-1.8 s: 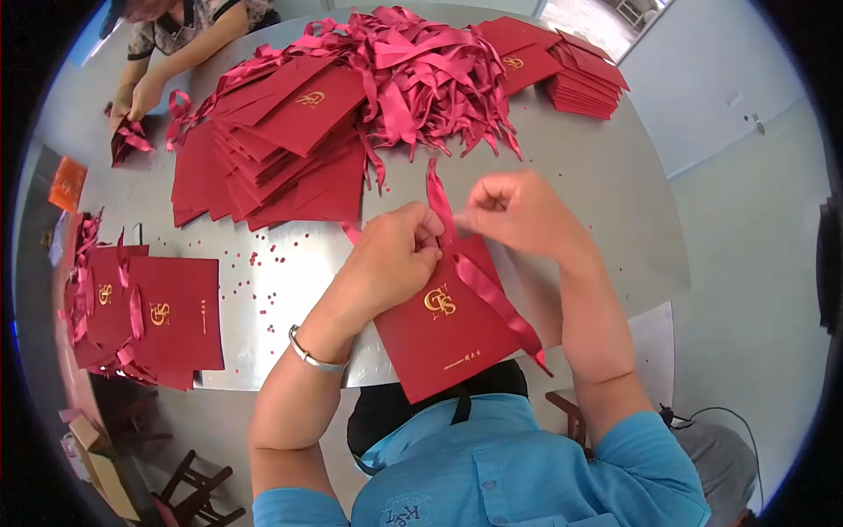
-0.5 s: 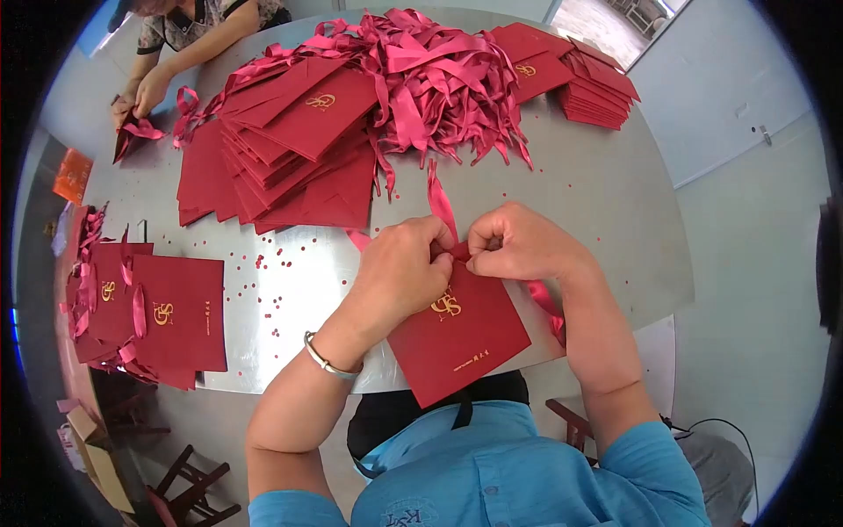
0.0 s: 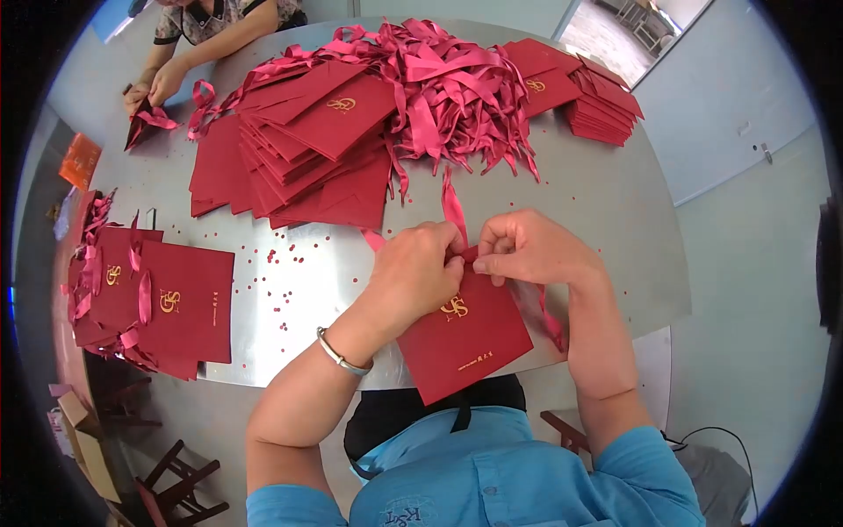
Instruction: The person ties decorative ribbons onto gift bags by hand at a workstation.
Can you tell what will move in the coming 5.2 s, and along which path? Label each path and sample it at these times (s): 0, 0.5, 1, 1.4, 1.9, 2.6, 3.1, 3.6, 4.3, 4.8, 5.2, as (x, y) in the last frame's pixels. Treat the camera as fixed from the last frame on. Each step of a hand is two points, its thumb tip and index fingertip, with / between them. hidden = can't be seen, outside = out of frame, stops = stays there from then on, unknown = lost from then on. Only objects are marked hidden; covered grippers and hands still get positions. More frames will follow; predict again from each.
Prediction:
pink satin ribbon handle: (545, 306) (531, 292) (535, 292) (535, 294) (535, 294) (529, 298) (539, 307) (550, 280) (495, 277) (484, 265) (493, 259)
left hand: (453, 260)/(450, 250) (464, 271)/(462, 259) (466, 274)/(465, 262) (466, 276)/(466, 262) (465, 275)/(465, 265) (466, 274)/(466, 266) (470, 274)/(465, 264) (471, 274)/(465, 265) (429, 254)/(441, 245) (447, 270)/(460, 254) (428, 274)/(449, 262)
right hand: (480, 265)/(493, 266) (460, 192)/(473, 195) (465, 187)/(475, 196) (466, 187)/(474, 192) (467, 184)/(476, 190) (524, 301)/(536, 292) (565, 321)/(557, 304) (598, 299)/(569, 260) (492, 267)/(486, 261) (483, 270)/(481, 260) (492, 267)/(493, 259)

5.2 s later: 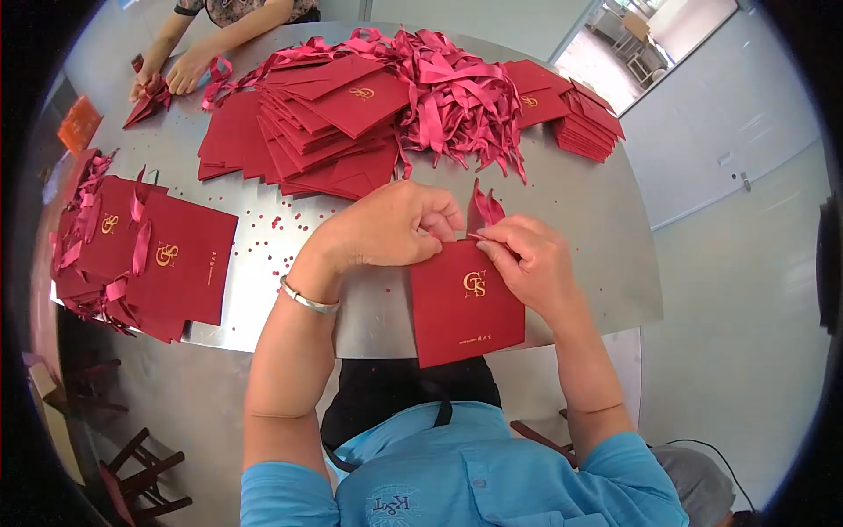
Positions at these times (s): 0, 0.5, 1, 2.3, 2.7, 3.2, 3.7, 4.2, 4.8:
red paper gift bag with gold logo: (466, 296) (477, 292) (482, 278) (482, 281) (485, 273) (486, 283) (485, 275) stops
pink satin ribbon handle: (487, 235) (503, 226) (508, 213) (504, 212) (513, 212) (500, 215) (510, 211) stops
left hand: (430, 242)/(449, 233) (431, 253)/(460, 230) (445, 230)/(460, 207) (448, 235)/(465, 204) (459, 235)/(464, 205) (461, 244)/(468, 207) (459, 232)/(463, 205) (461, 235)/(463, 212) (462, 230)/(462, 201)
right hand: (486, 242)/(488, 234) (501, 236)/(503, 226) (505, 223)/(506, 211) (496, 220)/(500, 210) (511, 217)/(515, 208) (492, 219)/(496, 209) (506, 217)/(513, 207) (506, 219)/(513, 209) (493, 222)/(498, 211)

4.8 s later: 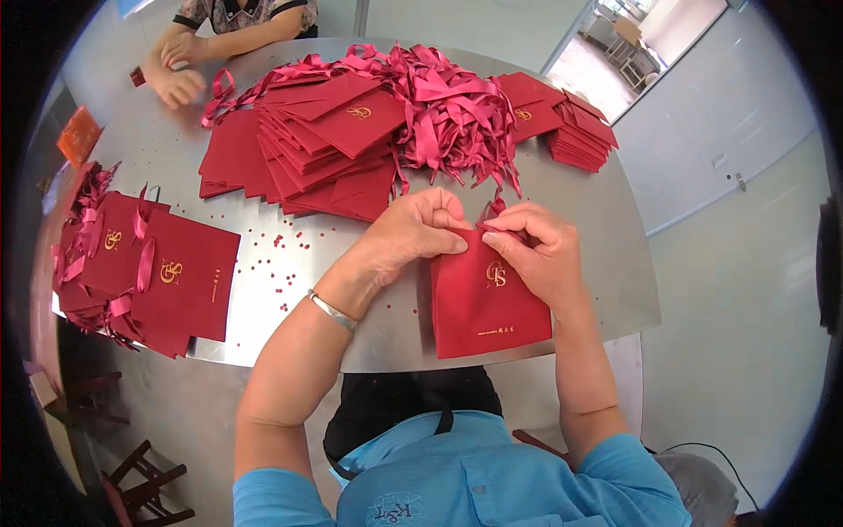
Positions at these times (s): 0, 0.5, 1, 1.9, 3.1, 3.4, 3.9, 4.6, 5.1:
red paper gift bag with gold logo: (489, 290) (485, 291) (516, 243) (569, 246) (569, 232) (589, 264) (602, 278) (590, 276) (525, 269)
pink satin ribbon handle: (503, 227) (504, 230) (522, 262) (526, 262) (575, 336) (556, 360) (555, 377) (554, 367) (576, 294)
left hand: (460, 247)/(459, 218) (458, 252)/(457, 220) (471, 263)/(473, 244) (477, 264)/(474, 259) (478, 271)/(464, 273) (487, 278)/(476, 278) (493, 283)/(501, 269) (488, 304)/(504, 294) (501, 277)/(503, 261)
right hand: (489, 238)/(493, 228) (483, 238)/(489, 228) (527, 260)/(528, 254) (537, 320)/(530, 310) (584, 314)/(578, 306) (587, 365)/(576, 361) (591, 374)/(567, 379) (587, 378)/(564, 367) (577, 254)/(580, 252)

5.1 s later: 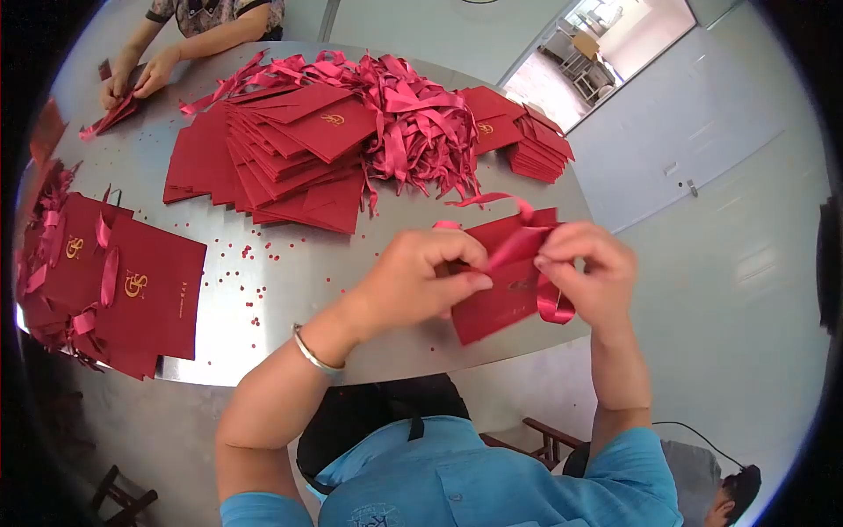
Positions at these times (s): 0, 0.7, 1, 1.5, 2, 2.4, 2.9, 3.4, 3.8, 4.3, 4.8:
red paper gift bag with gold logo: (503, 277) (469, 291) (464, 291) (461, 294) (452, 285) (455, 282) (453, 280) (455, 287) (448, 287) stops
pink satin ribbon handle: (551, 298) (511, 278) (497, 271) (483, 271) (478, 263) (485, 263) (486, 262) (482, 267) (470, 264) (475, 248) (455, 253)
left hand: (480, 285)/(482, 270) (445, 263)/(453, 247) (446, 259)/(451, 243) (447, 262)/(448, 245) (438, 260)/(436, 238) (438, 261)/(429, 235) (424, 247)/(421, 225) (430, 255)/(428, 258) (425, 252)/(423, 246) stops
right hand: (550, 262)/(554, 260) (494, 245)/(497, 236) (477, 239)/(479, 230) (460, 239)/(462, 229) (459, 232)/(465, 224) (467, 233)/(473, 225) (469, 232)/(474, 225) (465, 235)/(469, 227) (447, 246)/(452, 230) (461, 242)/(461, 228) (448, 251)/(448, 245)

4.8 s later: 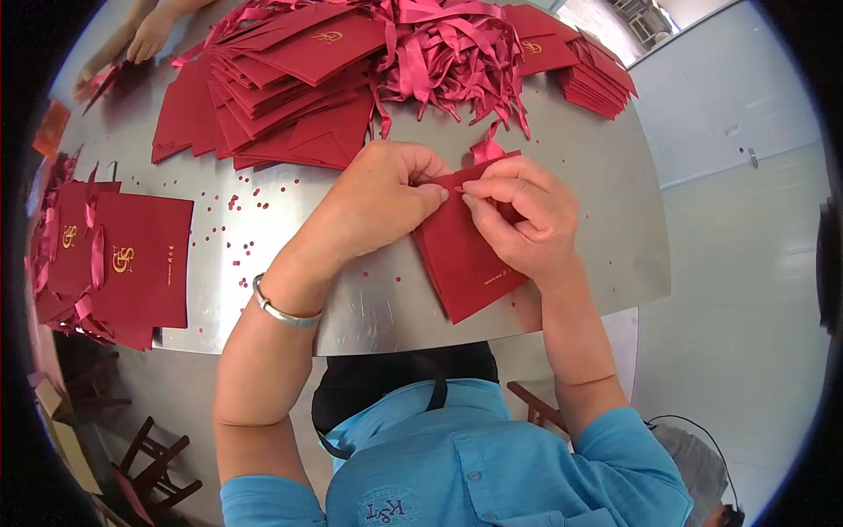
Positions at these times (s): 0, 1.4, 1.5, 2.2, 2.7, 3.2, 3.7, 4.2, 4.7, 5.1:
red paper gift bag with gold logo: (474, 240) (469, 239) (469, 238) (465, 241) (468, 251) (490, 243) stops
pink satin ribbon handle: (485, 198) hidden hidden (469, 195) (486, 198) (502, 201) (499, 185) (490, 204) (496, 209) (510, 197)
left hand: (438, 193)/(446, 192) (432, 185)/(445, 176) (433, 189)/(446, 177) (431, 186)/(446, 180) (437, 192)/(448, 186) (448, 194)/(459, 178) (450, 194)/(464, 183) (453, 186)/(465, 180) (446, 194)/(457, 185) (446, 194)/(455, 184)
right hand: (477, 194)/(475, 187) (467, 191)/(466, 189) (464, 193)/(464, 191) (467, 188)/(462, 183) (473, 189)/(465, 178) (536, 216)/(509, 158) (528, 208)/(484, 147) (556, 240)/(554, 210) (549, 237)/(541, 234) (547, 232)/(559, 216)

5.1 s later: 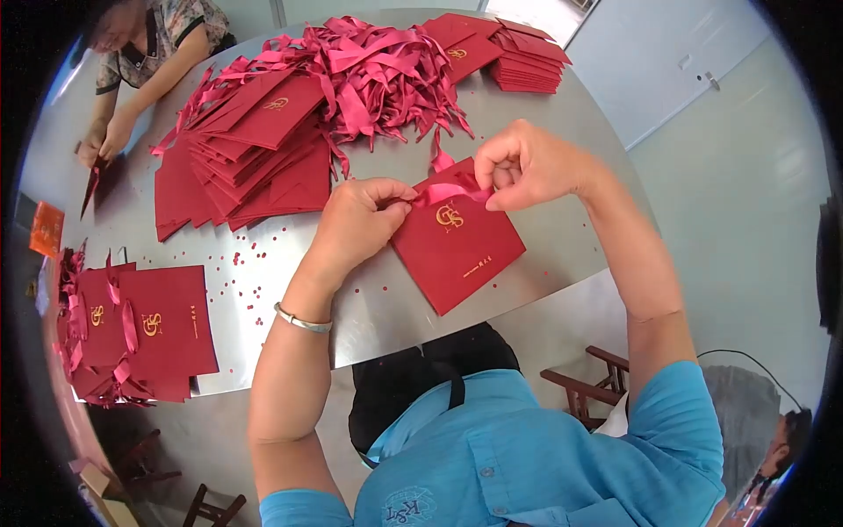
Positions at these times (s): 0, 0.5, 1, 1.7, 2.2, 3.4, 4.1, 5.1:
red paper gift bag with gold logo: (454, 237) (453, 238) (452, 240) (448, 241) (452, 236) (457, 241) (458, 242) (481, 297)
pink satin ribbon handle: (454, 192) (424, 189) (407, 196) (414, 199) hidden (452, 187) (443, 187) (493, 271)
left hand: (403, 206)/(410, 196) (401, 209)/(408, 198) (398, 209)/(406, 199) (387, 209)/(391, 190) (396, 203)/(396, 183) (409, 206)/(409, 203) (408, 214)/(410, 210) (443, 262)/(457, 251)
right hand: (492, 212)/(497, 195) (443, 178)/(431, 161) (433, 200)/(420, 193) (424, 202)/(430, 198) (427, 194)/(433, 195) (455, 190)/(441, 185) (412, 196)/(394, 192) (465, 249)/(424, 250)

